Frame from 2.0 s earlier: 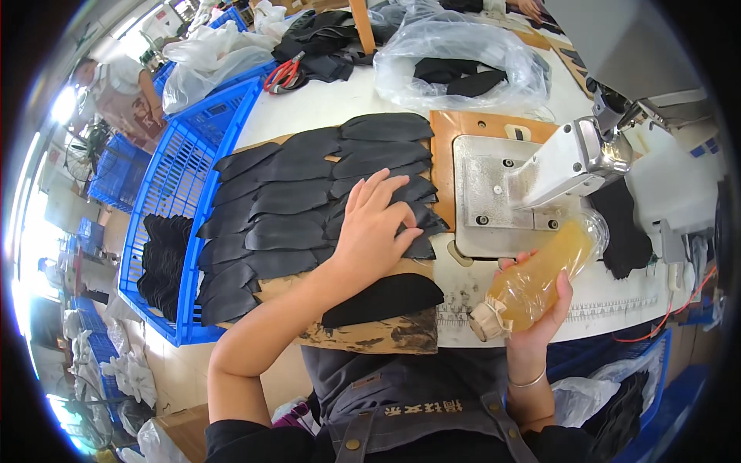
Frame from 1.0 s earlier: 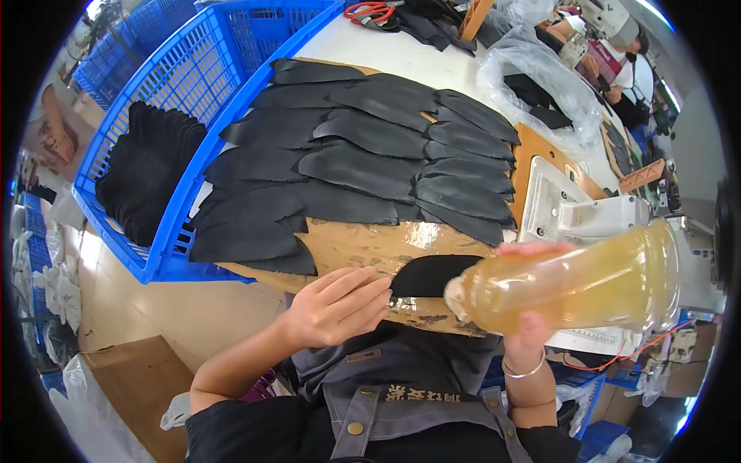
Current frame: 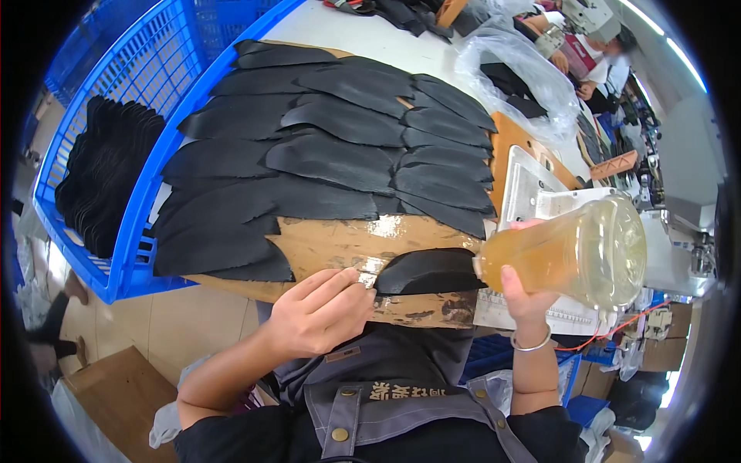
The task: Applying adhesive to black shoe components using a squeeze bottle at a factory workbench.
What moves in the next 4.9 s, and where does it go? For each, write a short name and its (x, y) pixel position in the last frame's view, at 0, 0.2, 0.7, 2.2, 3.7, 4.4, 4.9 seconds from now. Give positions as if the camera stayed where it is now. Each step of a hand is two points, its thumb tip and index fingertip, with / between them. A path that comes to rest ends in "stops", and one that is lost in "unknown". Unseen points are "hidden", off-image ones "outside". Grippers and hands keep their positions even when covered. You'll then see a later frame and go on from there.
clear squeeze bottle of amber glue: (562, 255) (586, 287) (547, 290) (549, 284) (553, 280) (500, 299) (565, 258)
black leaf-shaped shoe piece: (431, 271) (431, 271) (431, 271) (245, 118) (280, 54) stops
left hand: (359, 305)/(368, 297) (356, 305)/(363, 299) (346, 302)/(359, 295) (193, 114)/(191, 129) (356, 275)/(374, 258) (359, 307)/(364, 295) (353, 307)/(365, 300)
right hand: (491, 274)/(531, 226) (546, 294)/(594, 247) (475, 308)/(529, 250) (561, 295)/(548, 261) (568, 290)/(554, 256) (388, 330)/(436, 225) (503, 276)/(544, 228)

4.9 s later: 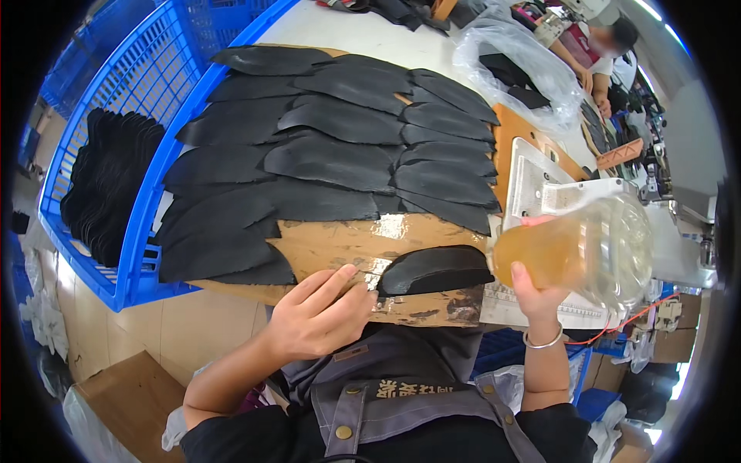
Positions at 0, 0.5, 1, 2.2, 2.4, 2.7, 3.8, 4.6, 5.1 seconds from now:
clear squeeze bottle of amber glue: (570, 252) (508, 309) (597, 281) (559, 280) (547, 278) (527, 272) stops
black leaf-shaped shoe piece: (435, 270) (435, 270) (435, 270) (457, 261) (456, 261) (333, 179) (249, 92) stops
left hand: (358, 308)/(368, 300) (349, 310)/(365, 295) (352, 306)/(362, 298) (461, 264)/(456, 256) (461, 259)/(455, 252) (296, 137)/(290, 148) (263, 91)/(248, 92) (263, 89)/(254, 82) (270, 94)/(251, 97)
right hand: (507, 272)/(548, 222) (403, 322)/(426, 251) (566, 282)/(586, 248) (574, 294)/(553, 254) (563, 296)/(535, 250) (549, 282)/(518, 245) (549, 273)/(518, 245) stops

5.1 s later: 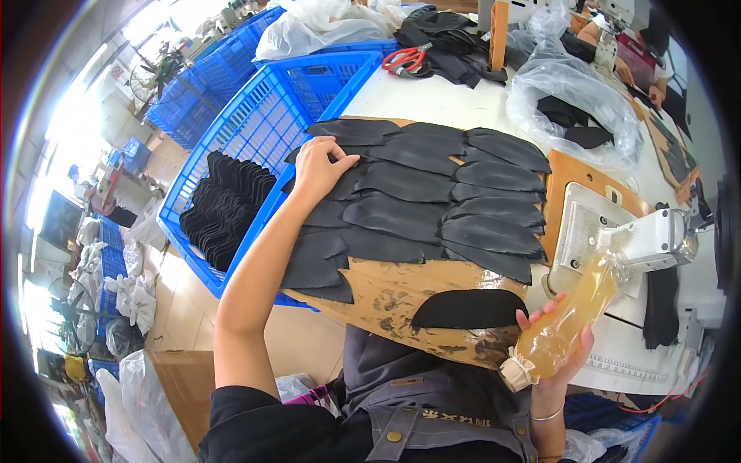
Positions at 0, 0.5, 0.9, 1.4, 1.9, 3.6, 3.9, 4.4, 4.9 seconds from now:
clear squeeze bottle of amber glue: (565, 321) (565, 322) (587, 325) (476, 318) (553, 294) (598, 328) (599, 327) (569, 326) (569, 322)
black leaf-shaped shoe piece: (468, 310) (468, 310) (468, 310) (468, 310) (468, 310) (468, 310) (483, 308) (413, 261) (327, 183)
left hand: (354, 159)/(340, 161) (347, 169)/(352, 145) (411, 334)/(419, 322) (415, 337)/(414, 328) (411, 331)/(413, 327) (500, 327)/(515, 293) (498, 310)/(500, 294) (399, 247)/(384, 242) (328, 174)/(317, 171)
right hand: (591, 323)/(563, 294) (591, 326)/(564, 295) (605, 351)/(596, 284) (401, 344)/(435, 265) (479, 312)/(513, 256) (620, 332)/(604, 303) (623, 331)/(603, 301) (591, 337)/(571, 296) (592, 329)/(570, 293)

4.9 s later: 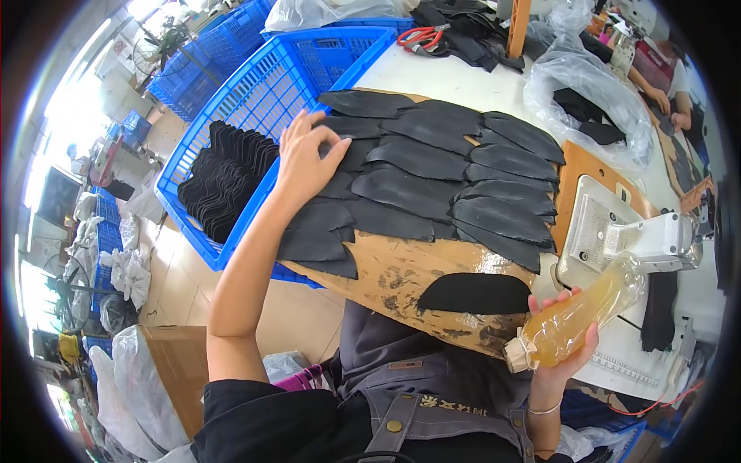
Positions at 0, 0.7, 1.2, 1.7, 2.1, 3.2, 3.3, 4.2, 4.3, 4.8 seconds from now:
clear squeeze bottle of amber glue: (575, 315) (576, 320) (565, 302) (519, 311) (635, 306) (610, 324) (601, 324) (600, 329) (597, 334) (582, 327)
left hand: (338, 143)/(327, 139) (354, 166)/(344, 153) (414, 316)/(419, 307) (416, 319)/(420, 310) (415, 315)/(418, 310) (484, 327)/(494, 294) (503, 324)/(519, 288) (509, 304)/(518, 285) (511, 303)/(519, 285) (517, 301)/(513, 293)
right hand: (597, 324)/(578, 286) (597, 330)/(579, 288) (504, 333)/(558, 242) (432, 314)/(459, 242) (566, 308)/(616, 268) (628, 335)/(617, 301) (623, 331)/(612, 300) (622, 343)/(608, 297) (615, 356)/(600, 305) (599, 344)/(582, 295)

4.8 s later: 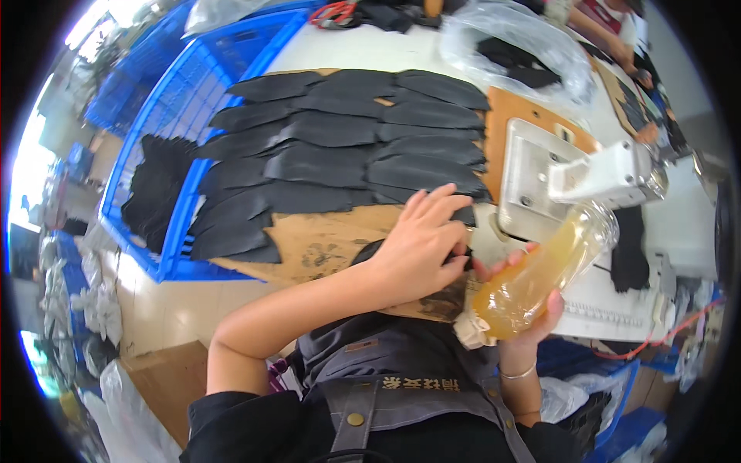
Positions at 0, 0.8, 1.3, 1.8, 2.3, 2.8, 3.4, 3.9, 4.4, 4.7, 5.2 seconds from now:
clear squeeze bottle of amber glue: (537, 277) (536, 275) (535, 276) (536, 275) (541, 276) (450, 265) (456, 227) (524, 274) (546, 283) (601, 281) (578, 277)
black leaf-shaped shoe piece: (411, 257) (238, 177) stops
left hand: (457, 259)/(450, 251) (245, 181)/(238, 180) (256, 183)/(244, 186) (258, 181)/(243, 181) (301, 237)/(302, 225) (350, 291)/(350, 283) (353, 291)/(351, 284) (348, 289)/(349, 282) (340, 289)/(345, 283) (351, 283)/(340, 276) (446, 281)/(456, 241)
right hand: (562, 292)/(531, 242) (564, 286)/(532, 239) (564, 285)/(533, 240) (563, 284)/(533, 241) (570, 292)/(541, 242) (388, 310)/(421, 211) (393, 262)/(421, 175) (453, 297)/(510, 201) (472, 280)/(493, 223) (606, 299)/(616, 247) unknown

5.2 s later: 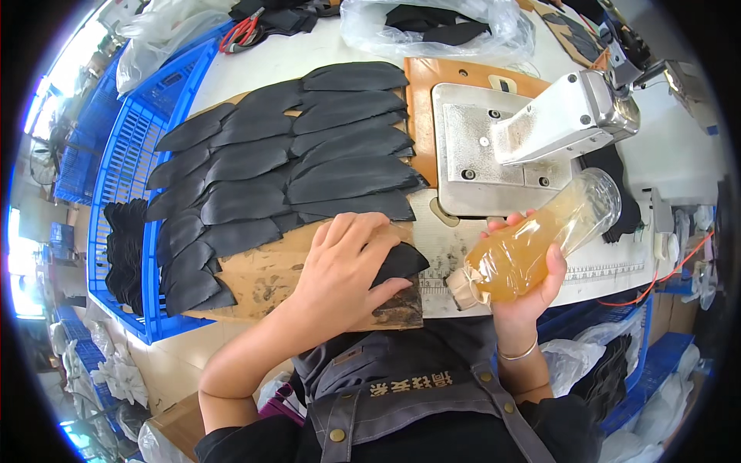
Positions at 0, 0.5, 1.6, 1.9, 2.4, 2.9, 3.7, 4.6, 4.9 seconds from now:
clear squeeze bottle of amber glue: (546, 251) (515, 253) (478, 246) (496, 246) (303, 303) (396, 245) (393, 368) (537, 249) (541, 246)
black leaf-shaped shoe piece: (391, 263) (391, 258) (193, 258) (186, 260) stops
left hand: (397, 284)/(395, 240) (383, 263)/(375, 254) (204, 264)/(186, 263) (213, 279)/(193, 266) (306, 317)/(302, 309) (308, 319)/(304, 311) (302, 318)/(302, 309) (402, 283)/(399, 245) (395, 272)/(399, 243)

